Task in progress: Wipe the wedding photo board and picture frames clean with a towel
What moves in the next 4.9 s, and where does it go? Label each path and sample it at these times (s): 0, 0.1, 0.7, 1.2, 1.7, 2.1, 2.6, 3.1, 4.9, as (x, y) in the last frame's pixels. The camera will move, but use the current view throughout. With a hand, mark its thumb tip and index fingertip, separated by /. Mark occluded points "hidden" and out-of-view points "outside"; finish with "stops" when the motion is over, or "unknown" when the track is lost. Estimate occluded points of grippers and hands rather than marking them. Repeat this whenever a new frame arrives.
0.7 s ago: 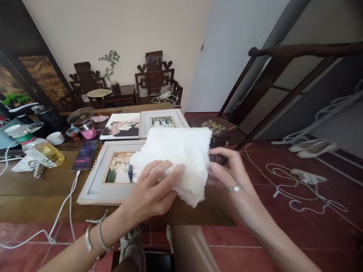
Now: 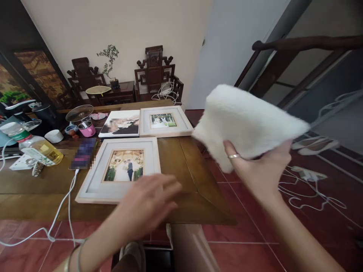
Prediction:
white towel: (244, 125) (228, 127) (171, 138) (172, 141) (181, 177) (175, 138) (186, 147) (178, 135) (174, 150)
white picture frame with golden-toned wedding photo: (124, 165) (124, 165) (138, 171) (145, 172) (147, 169) (150, 169) (149, 168) (149, 168) (147, 170)
left hand: (168, 199)/(174, 185) (131, 174)/(130, 162) (113, 173)/(111, 161) (117, 171)/(124, 163) (122, 173)/(132, 159) stops

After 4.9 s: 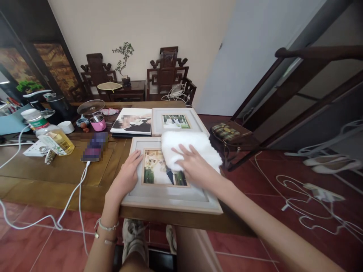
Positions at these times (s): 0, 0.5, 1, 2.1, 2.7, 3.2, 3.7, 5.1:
white towel: (189, 151) (201, 138) (200, 179) (191, 181) (190, 162) (187, 151) (199, 193) (191, 138)
right hand: (189, 169)/(175, 167) (215, 153)/(194, 155) (207, 209)/(189, 207) (202, 216)/(178, 210) (189, 184)/(174, 180) (189, 171)/(175, 168) (199, 221)/(179, 218) (190, 156)/(178, 152)

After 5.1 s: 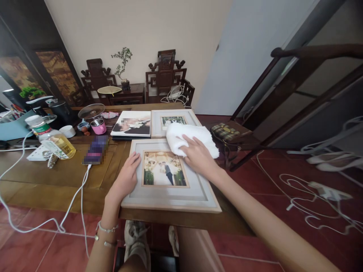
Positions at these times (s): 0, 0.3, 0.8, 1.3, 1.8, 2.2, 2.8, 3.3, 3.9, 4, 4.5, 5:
white towel: (190, 140) (194, 178) (186, 143) (192, 198) (177, 143) (188, 189) (176, 149) (177, 178) (180, 176) (184, 198) (176, 141) (178, 199)
right hand: (189, 157)/(178, 153) (196, 203)/(179, 199) (186, 160)/(173, 156) (198, 227)/(175, 223) (176, 160)/(164, 156) (189, 213)/(171, 211) (184, 167)/(169, 170) (186, 204)/(167, 201) (184, 205)/(164, 196) (189, 234)/(164, 220) (176, 157)/(165, 157) (182, 228)/(157, 216)

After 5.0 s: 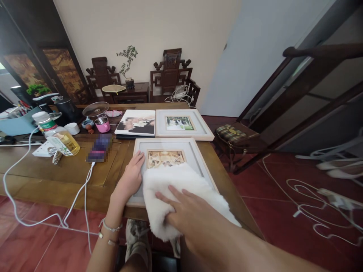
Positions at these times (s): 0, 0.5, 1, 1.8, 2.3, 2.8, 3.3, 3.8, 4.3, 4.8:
white towel: (183, 199) (171, 147) (183, 180) (184, 141) (188, 139) (212, 187) (189, 141) (206, 189) (193, 148) (199, 171)
left hand: (137, 169)/(147, 156) (143, 164)/(145, 152) (146, 163)/(147, 153) (137, 169)/(150, 159) stops
right hand: (186, 229)/(160, 217) (171, 164)/(158, 160) (192, 203)/(173, 204) (189, 156)/(176, 157) (195, 153)/(181, 151) (214, 209)/(193, 205) (192, 152)/(179, 150) (208, 213)/(185, 204) (193, 162)/(179, 158) (205, 194)/(184, 187)

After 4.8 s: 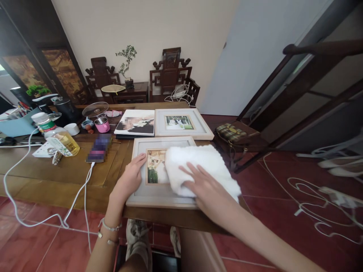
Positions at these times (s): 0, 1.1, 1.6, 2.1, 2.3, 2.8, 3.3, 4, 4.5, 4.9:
white towel: (199, 171) (195, 145) (201, 188) (193, 146) (203, 183) (195, 139) (203, 190) (196, 181) (189, 139) (193, 176)
right hand: (205, 194)/(184, 187) (196, 163)/(181, 157) (208, 216)/(183, 208) (197, 165)/(181, 161) (216, 206)/(190, 203) (195, 152)/(181, 149) (224, 209)/(193, 203) (199, 201)/(181, 200) (194, 156)/(179, 151) (199, 198)/(180, 195)

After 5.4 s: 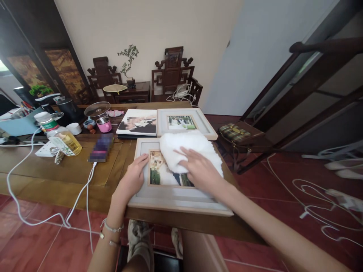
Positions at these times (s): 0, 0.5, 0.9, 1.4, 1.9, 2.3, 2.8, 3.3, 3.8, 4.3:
white towel: (189, 153) (185, 175) (201, 133) (190, 196) (179, 149) (189, 205) (180, 144) (185, 190) (182, 149) (166, 155)
left hand: (139, 169)/(151, 158) (139, 169)/(151, 158) (139, 169)/(150, 158) (140, 169)/(151, 157) (139, 169)/(150, 157) (140, 169)/(150, 157) (139, 170)/(151, 157) (140, 169)/(150, 158) (147, 165)/(150, 154) (146, 163)/(147, 150)
right hand: (193, 170)/(177, 167) (201, 196)/(183, 197) (198, 153)/(188, 153) (191, 226)/(175, 216) (179, 169)/(167, 166) (191, 239)/(167, 224) (177, 161)/(167, 158) (192, 223)/(171, 214) (177, 167)/(166, 165) (161, 174)/(151, 170)

